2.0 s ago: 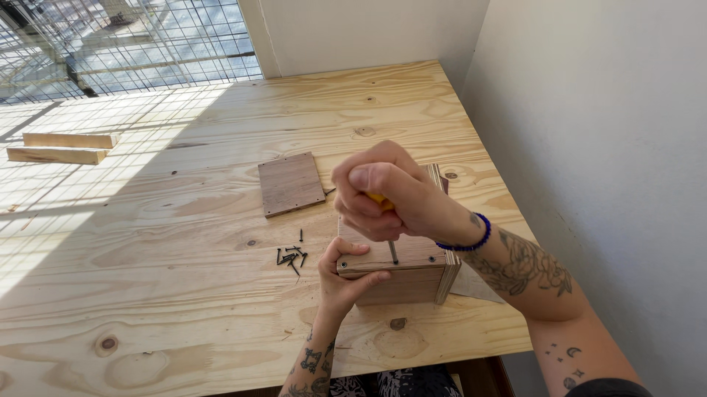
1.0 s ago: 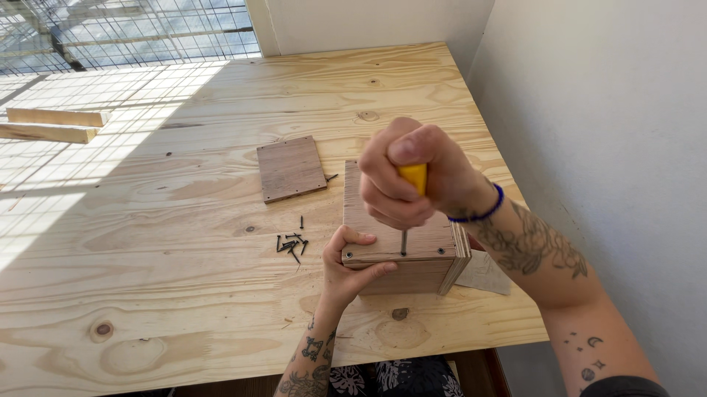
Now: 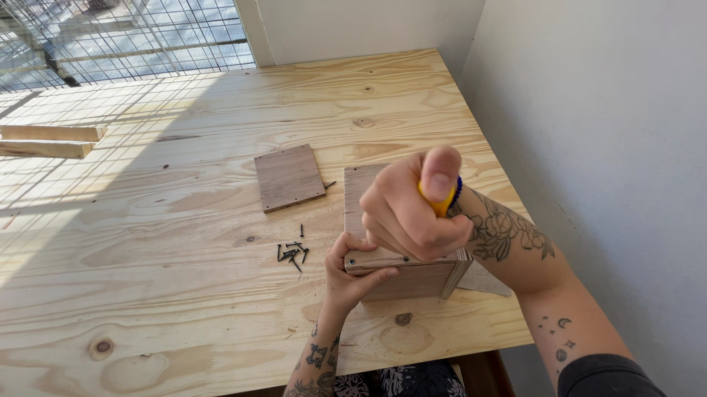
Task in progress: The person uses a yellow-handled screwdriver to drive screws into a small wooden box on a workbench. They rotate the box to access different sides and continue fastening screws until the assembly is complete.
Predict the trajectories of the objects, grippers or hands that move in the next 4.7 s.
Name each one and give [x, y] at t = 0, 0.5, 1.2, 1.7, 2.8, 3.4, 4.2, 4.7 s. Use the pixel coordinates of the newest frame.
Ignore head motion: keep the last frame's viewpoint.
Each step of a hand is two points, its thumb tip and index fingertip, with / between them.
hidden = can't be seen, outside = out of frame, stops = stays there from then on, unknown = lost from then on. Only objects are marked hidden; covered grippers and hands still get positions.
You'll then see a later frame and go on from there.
yellow-handled screwdriver: [439, 210] [403, 169] [386, 207] [424, 194] [438, 221] [461, 274] [476, 310] [456, 298]
left hand: [396, 269]/[371, 246] [394, 270]/[368, 248] [393, 274]/[367, 253] [395, 270]/[369, 250] [395, 272]/[368, 250] [362, 202]/[373, 205] [431, 263]/[424, 244] [404, 307]/[328, 260]
right hand: [434, 193]/[470, 223] [399, 101]/[415, 145] [367, 173]/[395, 217] [418, 182]/[451, 214] [457, 204]/[430, 214] unknown

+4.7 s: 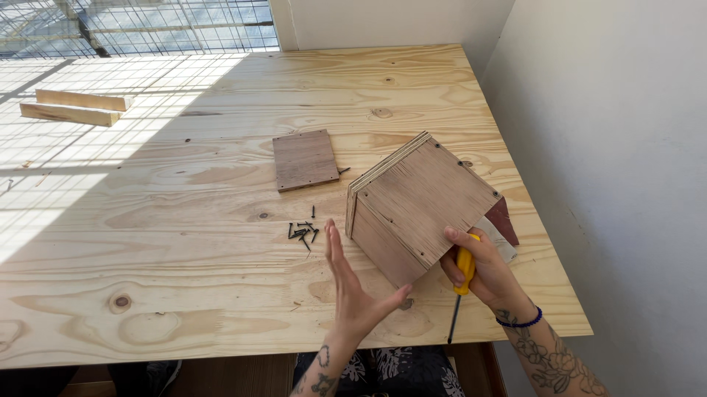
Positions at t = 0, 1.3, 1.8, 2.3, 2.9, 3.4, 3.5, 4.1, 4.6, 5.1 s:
yellow-handled screwdriver: [462, 281] hidden hidden hidden [442, 291] [442, 289] [443, 289] [444, 289] [443, 294] [451, 297]
black screw: [314, 211] hidden [310, 204] [356, 187] [367, 188] [365, 187] [364, 189] [364, 189] [364, 192] [364, 198]
left hand: [411, 285]/[342, 234] [307, 215]/[310, 205] [303, 211]/[302, 208] [343, 182]/[353, 183] [362, 188]/[363, 187] [359, 189]/[361, 187] [360, 190]/[362, 187] [353, 191]/[361, 186] [364, 187]/[363, 185] [364, 193]/[370, 191]

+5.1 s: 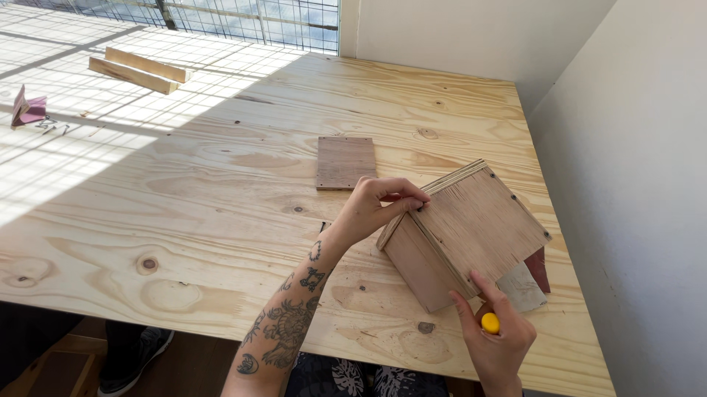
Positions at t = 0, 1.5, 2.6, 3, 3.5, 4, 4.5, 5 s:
yellow-handled screwdriver: [489, 323] [522, 299] [519, 288] [520, 283] [517, 292] stops
small plywood box: [461, 235] [463, 217] [464, 218] [464, 218] [465, 220] stops
black screw: [422, 207] [436, 207] [436, 207] [436, 206] [435, 207] [436, 207] [431, 203] [515, 261]
left hand: [421, 202]/[428, 202] [435, 205]/[438, 205] [435, 205]/[438, 201] [436, 205]/[439, 200] [436, 208]/[439, 202] [436, 207]/[437, 201] [433, 200]/[435, 200] [505, 257]/[510, 256]
right hand: [453, 293]/[478, 274] [480, 288]/[504, 249] [481, 277]/[509, 234] [482, 275]/[509, 232] [484, 283]/[511, 237] [480, 287]/[505, 240] [481, 284]/[502, 243] [481, 281]/[499, 245]

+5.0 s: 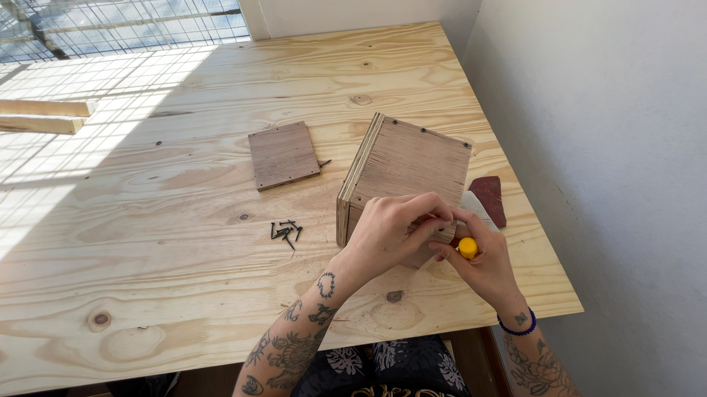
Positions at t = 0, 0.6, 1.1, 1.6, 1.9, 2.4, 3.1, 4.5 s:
yellow-handled screwdriver: [467, 248] [467, 245] [467, 247] [510, 254] [602, 217] [535, 163] [521, 159] [542, 185]
left hand: [439, 221]/[443, 219] [435, 225]/[438, 227] [435, 224]/[436, 229] [439, 231]/[433, 234] [443, 224]/[445, 217] [446, 224]/[447, 219] [445, 226]/[446, 220] [575, 169]/[616, 163]
right hand: [431, 248]/[440, 208] [433, 245]/[443, 206] [434, 240]/[441, 206] [467, 244]/[482, 204] [701, 178]/[659, 178] [638, 97]/[565, 117] [594, 101]/[531, 143] [448, 247]/[449, 245]

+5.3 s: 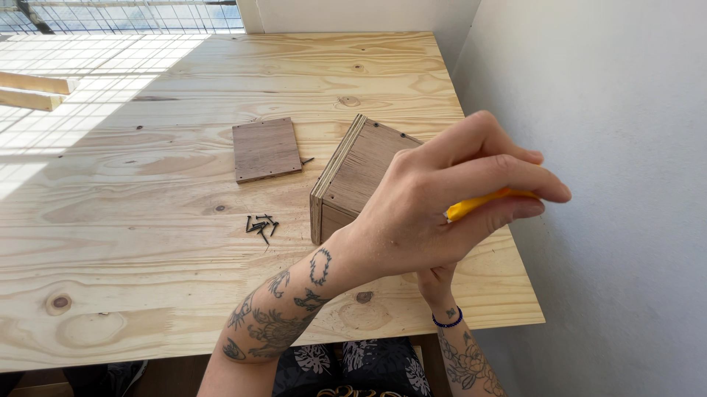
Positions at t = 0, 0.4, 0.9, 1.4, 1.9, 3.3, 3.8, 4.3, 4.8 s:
yellow-handled screwdriver: [470, 207] [475, 219] [481, 188] [479, 198] [472, 209] [474, 223] [455, 182] [409, 163] hidden
left hand: [544, 203]/[560, 196] [552, 217]/[501, 203] [510, 186]/[551, 182] [559, 206]/[519, 222] [542, 193]/[512, 210] [579, 182]/[507, 214] [521, 167]/[487, 170] [438, 145]/[434, 116] [494, 170]/[507, 204]
right hand: [415, 250]/[419, 257] [413, 250]/[418, 260] [414, 253]/[421, 268] [409, 252]/[412, 258] [410, 253]/[411, 232] [412, 253]/[414, 230] [414, 255]/[427, 272] [410, 253]/[415, 228] [412, 255]/[422, 251]

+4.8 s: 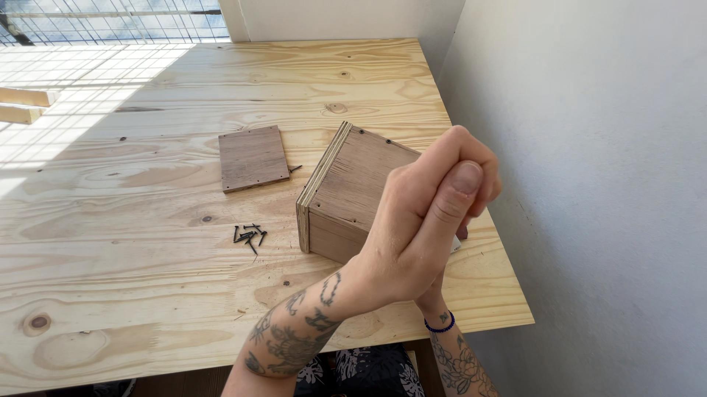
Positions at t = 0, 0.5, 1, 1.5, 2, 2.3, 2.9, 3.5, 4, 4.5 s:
yellow-handled screwdriver: hidden hidden hidden [471, 206] [456, 210] [447, 213] [430, 219] [439, 213] [426, 213] [413, 213]
black screw: hidden hidden hidden [395, 236] [391, 235] [389, 234] [383, 233] hidden hidden [367, 244]
left hand: [474, 165]/[488, 198] [486, 130]/[491, 147] [487, 145]/[515, 166] [558, 193]/[530, 240] [521, 187]/[464, 236] [442, 125]/[458, 174] [519, 161]/[445, 208] [497, 188]/[456, 237] [520, 247]/[505, 278] [498, 162]/[468, 212]
right hand: [403, 256]/[412, 252] [400, 253]/[399, 237] [402, 255]/[407, 260] [401, 253]/[401, 236] [400, 254]/[400, 236] [402, 254]/[405, 264] [402, 254]/[406, 247] [400, 253]/[399, 231] [404, 255]/[410, 249] [404, 253]/[408, 230]

